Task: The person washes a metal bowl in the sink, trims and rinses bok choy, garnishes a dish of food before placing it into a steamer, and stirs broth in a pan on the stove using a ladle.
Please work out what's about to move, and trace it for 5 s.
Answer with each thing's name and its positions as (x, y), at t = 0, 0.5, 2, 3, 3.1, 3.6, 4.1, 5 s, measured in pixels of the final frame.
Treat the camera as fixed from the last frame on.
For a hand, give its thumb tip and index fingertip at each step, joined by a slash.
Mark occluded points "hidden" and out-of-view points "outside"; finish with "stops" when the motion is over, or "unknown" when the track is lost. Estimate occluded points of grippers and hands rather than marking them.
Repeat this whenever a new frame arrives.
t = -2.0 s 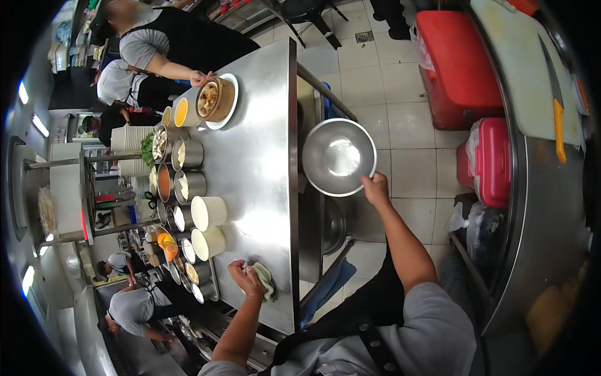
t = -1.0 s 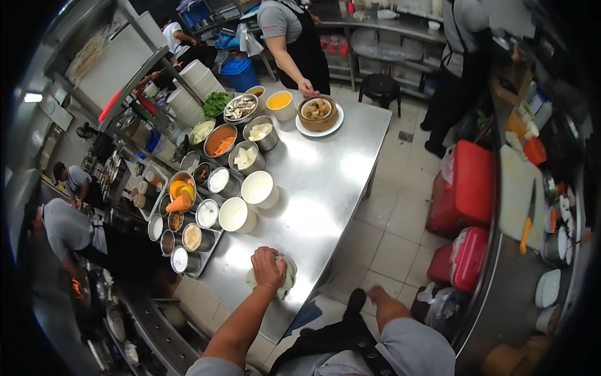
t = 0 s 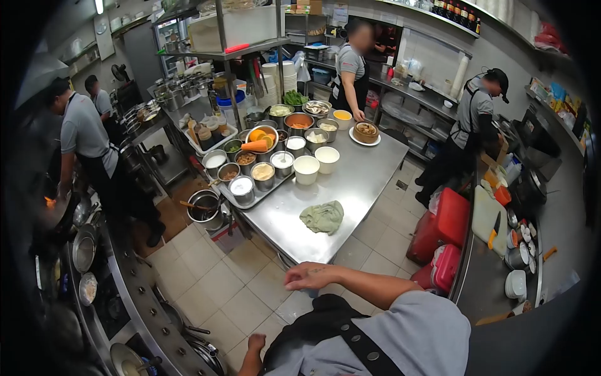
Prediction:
frying pan with black handle: (129, 362) (129, 362) outside outside outside stops
long metal ladle: hidden hidden (108, 371) (113, 373) (114, 374) outside stops
left hand: (266, 336)/(263, 336) (277, 365)/(279, 369) outside outside stops
right hand: (289, 289)/(291, 284) (303, 229)/(308, 226) (135, 339)/(129, 337) (120, 333)/(124, 333) (120, 333)/(125, 334) (128, 341)/(133, 341) (128, 347)/(133, 345) (135, 353)/(141, 350)

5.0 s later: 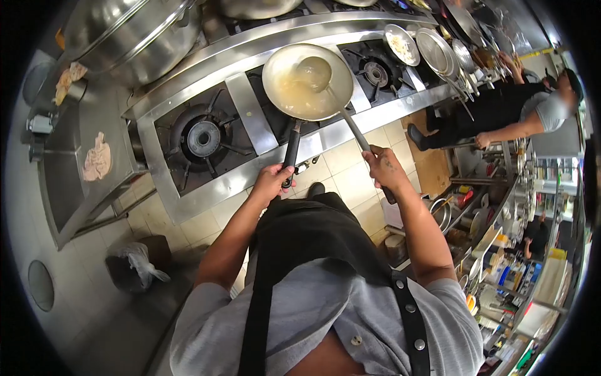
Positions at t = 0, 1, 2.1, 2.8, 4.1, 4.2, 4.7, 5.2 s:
long metal ladle: (314, 74) (350, 131) hidden hidden hidden hidden hidden hidden
left hand: (292, 166)/(292, 173) (318, 196)/(312, 191) (366, 294)/(364, 291) (404, 332)/(404, 332) (404, 333)/(404, 332) (406, 336)/(406, 335) stops
right hand: (365, 153)/(364, 159) (409, 276)/(407, 269) (395, 346)/(398, 345) (399, 371)/(400, 365) (430, 371)/(430, 369) (445, 369)/(444, 367) (478, 328)/(478, 326) (478, 314)/(478, 314)

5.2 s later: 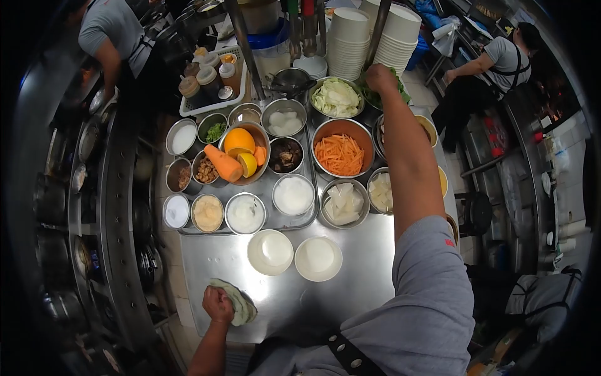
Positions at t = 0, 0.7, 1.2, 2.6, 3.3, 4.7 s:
bok choy bunch: hidden (397, 64) (389, 69) (387, 85) (380, 85) (419, 52)
right hand: (366, 76)/(371, 72) (413, 56)/(412, 55) (403, 61)/(403, 59) (394, 76)/(395, 76) (383, 73)/(390, 78) (441, 53)/(422, 49)

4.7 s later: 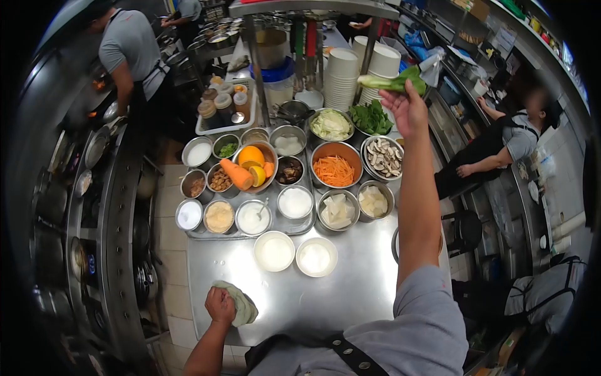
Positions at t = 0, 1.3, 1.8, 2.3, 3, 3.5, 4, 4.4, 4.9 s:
pale green cloth: (239, 303) (240, 302) (240, 302) (240, 302) (240, 302) (240, 302) (217, 316) stops
bok choy bunch: (392, 83) (368, 96) (365, 104) (371, 107) (373, 111) (380, 91) (246, 235) (193, 321) (191, 333)
left hand: (227, 296)/(226, 296) (228, 295)/(227, 295) (228, 295)/(227, 294) (228, 296)/(227, 295) (228, 296)/(227, 295) (227, 296)/(226, 296) (203, 290)/(228, 276) (179, 310)/(183, 286) (177, 323)/(182, 305)
right hand: (408, 81)/(394, 81) (369, 98)/(372, 96) (367, 101)/(374, 99) (378, 104)/(381, 100) (388, 105)/(387, 105) (397, 86)/(397, 83) (278, 244)/(274, 226) (219, 354)/(207, 350) (195, 326)/(199, 315)

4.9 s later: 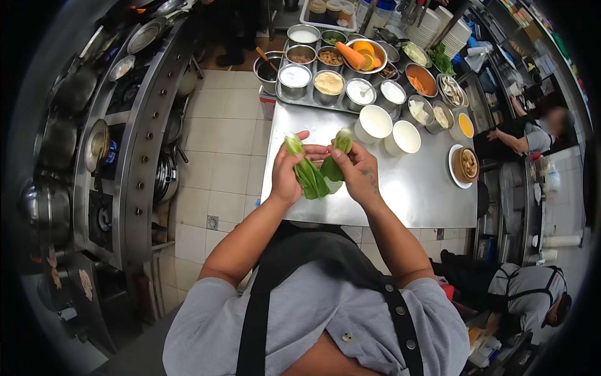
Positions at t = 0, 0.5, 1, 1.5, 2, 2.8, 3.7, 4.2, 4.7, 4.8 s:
bok choy bunch: (312, 169) (351, 158) (392, 137) (394, 145) (393, 142) (301, 182) (298, 165) (161, 213) (97, 255) (92, 258)
left hand: (300, 153)/(309, 134) (343, 133)/(349, 129) (380, 120)/(381, 108) (389, 130)/(382, 120) (384, 115)/(381, 105) (264, 154)/(277, 149) (256, 149)/(270, 143) (143, 204)/(148, 189) (85, 247)/(84, 238) (81, 248)/(81, 245)
right hand: (335, 150)/(333, 144) (395, 130)/(394, 127) (410, 126)/(404, 121) (401, 131)/(398, 124) (397, 148)/(390, 146) (458, 60)/(456, 57) (400, 112)/(391, 103) (200, 200)/(202, 202) (94, 247)/(92, 243) (90, 251)/(87, 247)

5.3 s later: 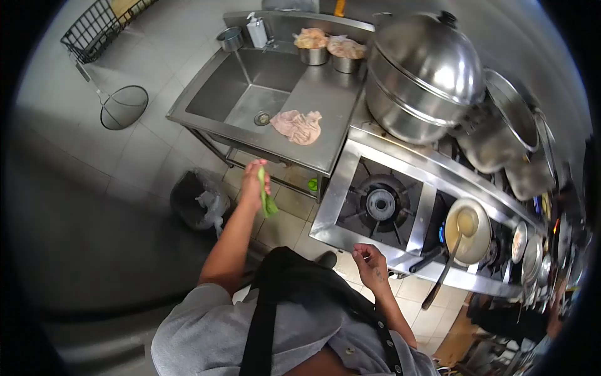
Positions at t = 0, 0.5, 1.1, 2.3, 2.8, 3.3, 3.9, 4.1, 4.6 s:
bok choy bunch: (266, 193) (235, 102) (269, 68) (263, 66) (262, 66) (261, 68) (257, 67) (257, 66) (264, 65)
left hand: (258, 160)/(266, 165) (235, 78)/(238, 82) (272, 49)/(274, 52) (262, 55)/(266, 53) stops
right hand: (355, 253)/(357, 248) (317, 161)/(321, 162) (288, 95)/(291, 92) (265, 54)/(266, 52) (264, 53)/(264, 53) (265, 54)/(265, 53) (264, 57)/(260, 54) (265, 55)/(261, 53) (265, 53)/(263, 50)

